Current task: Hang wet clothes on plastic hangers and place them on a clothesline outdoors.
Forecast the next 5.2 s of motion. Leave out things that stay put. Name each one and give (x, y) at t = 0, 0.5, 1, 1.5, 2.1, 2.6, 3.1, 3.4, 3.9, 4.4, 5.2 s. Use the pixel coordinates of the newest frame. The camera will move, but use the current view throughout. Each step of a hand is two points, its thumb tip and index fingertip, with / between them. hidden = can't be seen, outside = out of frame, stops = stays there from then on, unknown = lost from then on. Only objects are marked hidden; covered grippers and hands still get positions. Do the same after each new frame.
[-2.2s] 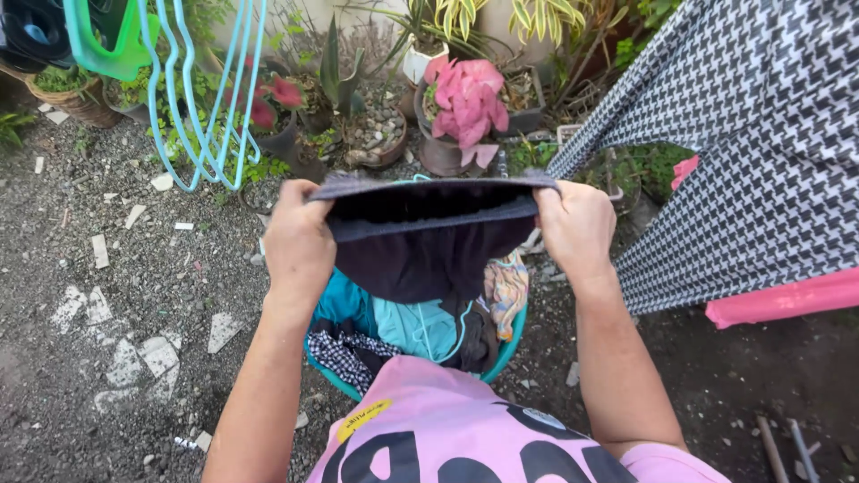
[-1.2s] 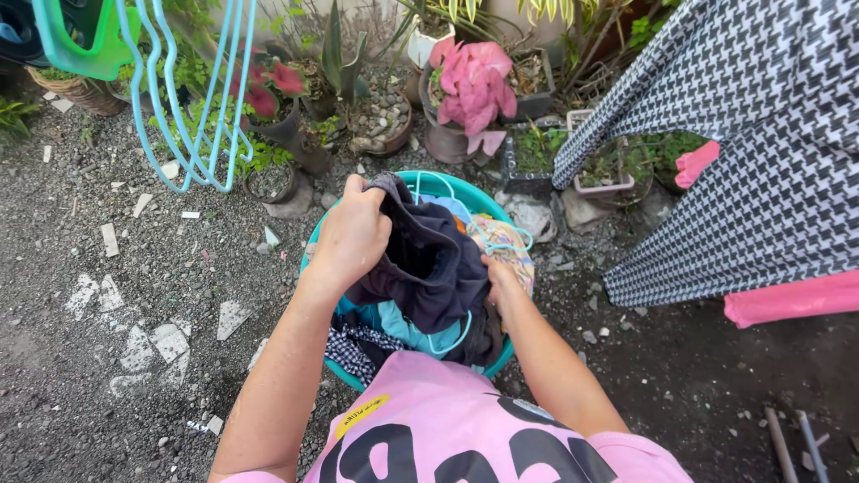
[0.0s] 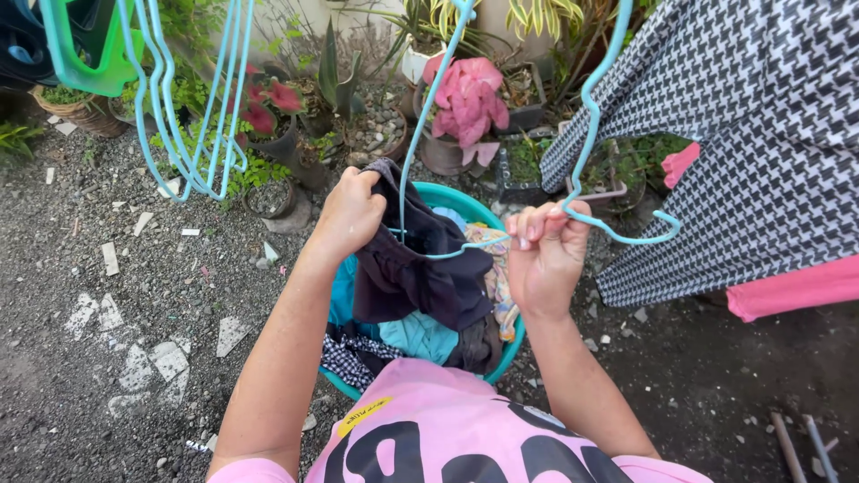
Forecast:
dark gray shorts: (416, 266) (405, 253) (428, 258) (421, 277) (446, 252) (491, 254) (561, 57) (568, 79) (598, 163) (551, 138) (551, 138)
light blue plastic hanger: (517, 174) (428, 195) (443, 228) (411, 241) (449, 166) (486, 114) outside outside hidden hidden hidden
checkered garment with black trim: (352, 358) (352, 358) (352, 358) (352, 358) (352, 358) (352, 358) (352, 358) (352, 358) (352, 358) (352, 358) (358, 335)
left hand: (375, 196)/(378, 187) (349, 214)/(369, 191) (313, 248)/(341, 217) (363, 227)/(398, 221) (359, 168)/(351, 171) (379, 145)/(373, 138) (545, 170)/(546, 110) (543, 200)/(547, 143) (487, 251)/(497, 216) (393, 343)/(403, 298) (382, 297)/(378, 289)
right hand: (559, 216)/(555, 219) (495, 210)/(494, 215) (547, 226)/(537, 232) (474, 238)/(468, 243) (533, 216)/(525, 185) (618, 219)/(616, 206) (733, 38)/(728, 26) (676, 55)/(680, 41) (673, 169)/(684, 117) (609, 234)/(628, 195) (383, 320)/(389, 288)

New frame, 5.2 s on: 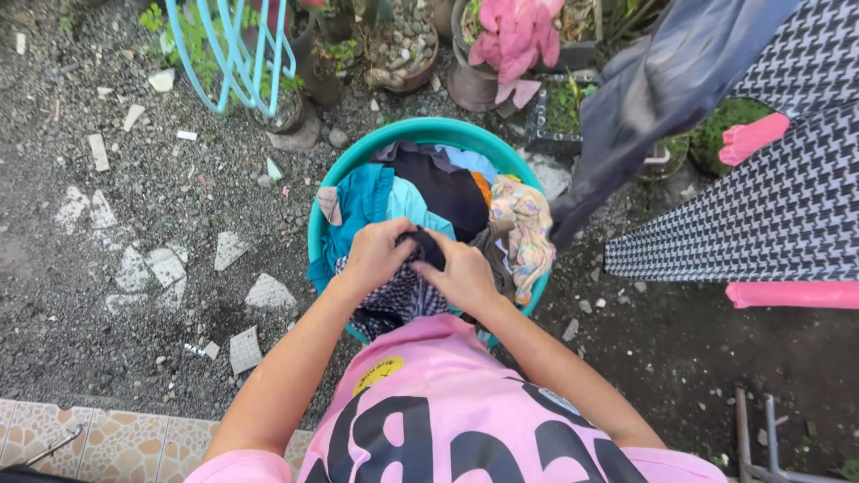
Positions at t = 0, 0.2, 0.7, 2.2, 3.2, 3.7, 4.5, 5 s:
dark gray shorts: (658, 101) (658, 101) (658, 101) (658, 101) (833, 29) (836, 107) outside outside
checkered garment with black trim: (400, 284) (421, 265) (448, 237) (441, 257) (553, 278) (550, 268) (496, 250) (454, 236)
left hand: (416, 242)/(413, 233) (434, 223)/(429, 201) (384, 202)/(385, 197) (344, 206)/(315, 138) (493, 248)/(505, 167) (492, 247)/(506, 171) (467, 242)/(468, 139) (343, 192)/(330, 139)
right hand: (417, 268)/(426, 234) (451, 223)/(447, 199) (508, 190)/(507, 154) (597, 262)/(606, 278) outside outside (487, 238)/(506, 200) (606, 205)/(613, 176)

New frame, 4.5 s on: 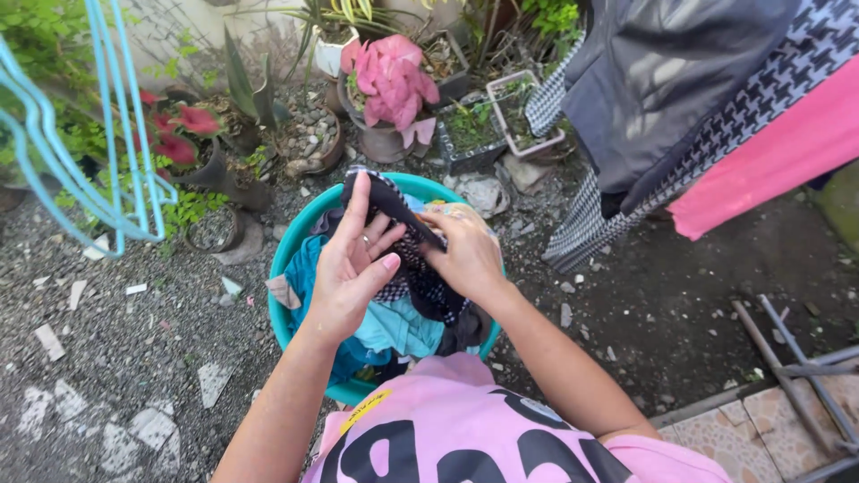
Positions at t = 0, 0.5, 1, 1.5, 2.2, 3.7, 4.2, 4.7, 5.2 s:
checkered garment with black trim: (409, 248) (382, 249) (380, 236) (387, 251) (366, 273) (362, 262) (392, 265) (408, 256) (404, 257)
light blue plastic hanger: hidden hidden hidden hidden (168, 81) (460, 178) (418, 225) (412, 235) (421, 237)
left hand: (394, 256)/(360, 176) (285, 265)/(253, 225) (267, 266)/(270, 266) (298, 279)/(299, 255) (358, 229)/(350, 224) (321, 218)/(330, 193) (280, 265)/(303, 245) (284, 284)/(311, 231) (289, 289)/(318, 243)
right hand: (425, 250)/(425, 213) (500, 181)/(493, 157) (474, 142)/(465, 127) (430, 148)/(416, 133) outside (438, 230)/(435, 229) (508, 205)/(501, 197) (511, 203)/(500, 194) (519, 207)/(506, 199)

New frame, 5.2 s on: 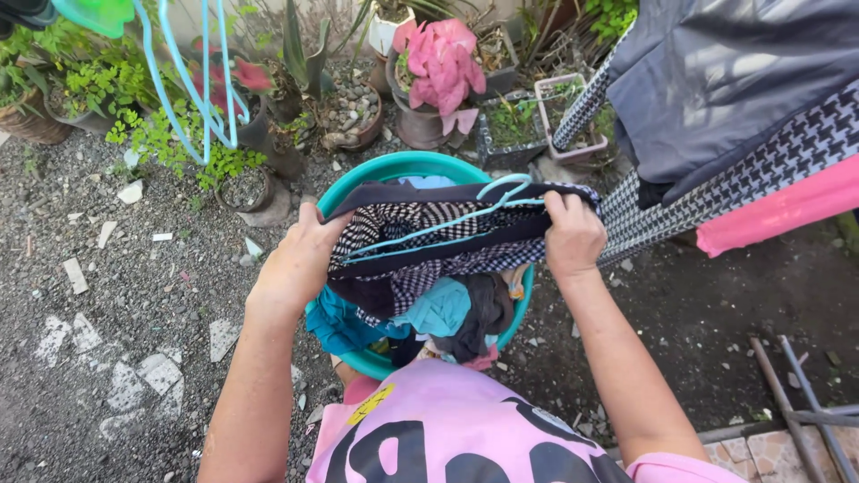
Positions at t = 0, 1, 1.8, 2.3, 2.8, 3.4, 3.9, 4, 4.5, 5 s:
checkered garment with black trim: (436, 239) (428, 239) (430, 241) (445, 253) (446, 232) (432, 243) (457, 224) (459, 222) (461, 230) (461, 233)
light blue plastic hanger: (456, 221) (448, 222) (470, 237) (469, 209) (469, 193) (456, 205) (429, 234) (441, 249) (440, 231) (434, 233)
left hand: (319, 251)/(354, 210) (316, 243)/(350, 204) (320, 246)/(351, 209) (381, 260)/(379, 211) (360, 231)/(378, 201) (325, 220)/(354, 194) (317, 220)/(348, 196) (325, 238)/(360, 212) (321, 247)/(340, 227) (304, 248)/(327, 229)
right hand: (559, 207)/(547, 197) (552, 208)/(540, 199) (550, 217)/(537, 209) (541, 198)/(528, 185) (552, 188)/(570, 144) (550, 219)/(542, 200) (631, 176)/(616, 164) (634, 157)/(617, 151) (598, 168)/(586, 165) (606, 164)/(592, 163)

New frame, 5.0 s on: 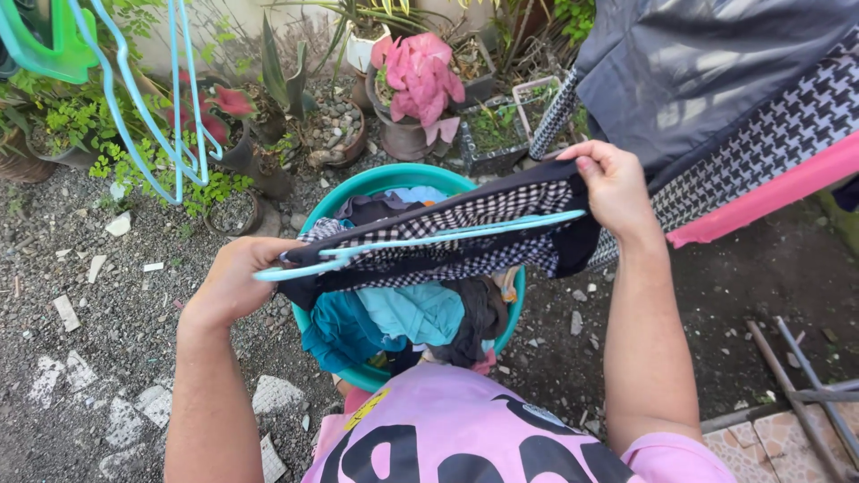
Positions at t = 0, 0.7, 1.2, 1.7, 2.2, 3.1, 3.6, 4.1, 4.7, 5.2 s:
checkered garment with black trim: (443, 239) (438, 243) (435, 247) (425, 252) (423, 257) (426, 259) (437, 243) (417, 218) (439, 243) (464, 197)
light blue plastic hanger: (416, 241) (418, 255) (405, 226) (378, 214) (391, 244) (401, 245) (365, 206) (433, 161) (464, 175) (494, 141)
left hand: (289, 266)/(312, 246) (304, 290)/(324, 279) (286, 271)/(302, 253) (266, 249)/(278, 230) (278, 275)/(298, 253) (293, 284)/(306, 269) (291, 258)/(312, 238) (311, 214)/(336, 178) (264, 194)/(272, 175) (325, 193)/(321, 187)
right hand: (577, 160)/(563, 160) (566, 156)/(554, 158) (573, 181)/(563, 185) (552, 204)/(542, 205) (557, 209)/(549, 197) (541, 184)/(538, 188) (573, 201)/(568, 168) (517, 189)/(528, 149) (575, 180)/(576, 174) (609, 135)/(614, 134)

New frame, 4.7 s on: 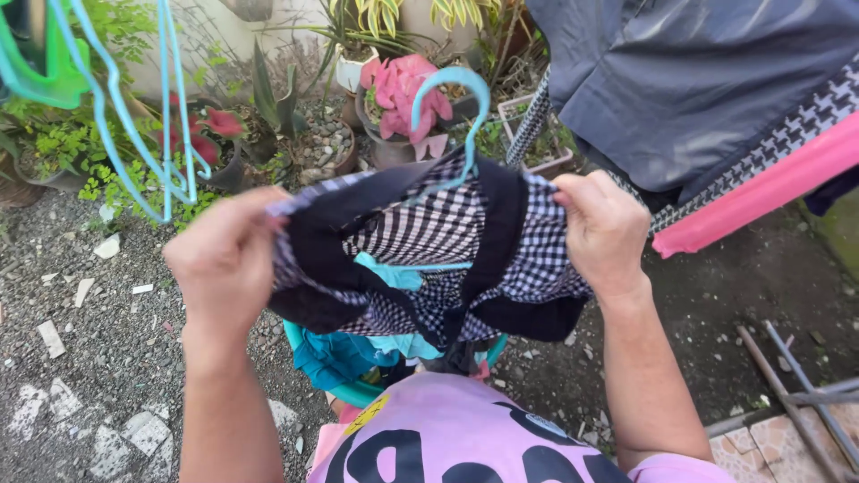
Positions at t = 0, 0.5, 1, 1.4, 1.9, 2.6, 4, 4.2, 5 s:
checkered garment with black trim: (429, 255) (452, 211) (532, 111) (591, 37) (635, 77) (645, 82) (624, 121) stops
light blue plastic hanger: (450, 188) (479, 156) (559, 36) outside outside outside hidden hidden hidden
teal and light turquoise garment: (362, 352) (362, 352) (362, 352) (362, 352) (362, 352) (362, 352) (330, 281) (348, 271) (331, 278)
left hand: (258, 209)/(266, 191) (318, 210)/(314, 204) (347, 190)/(339, 171) (352, 196)/(357, 187) (296, 198)/(293, 176) (307, 213)/(309, 189) (342, 265)/(339, 257) (329, 240)/(327, 231) (288, 216)/(285, 215)
right hand: (556, 191)/(556, 185) (585, 148)/(589, 146) outside outside outside outside (356, 282)/(349, 275) (357, 304)/(348, 298) (372, 307)/(364, 290)

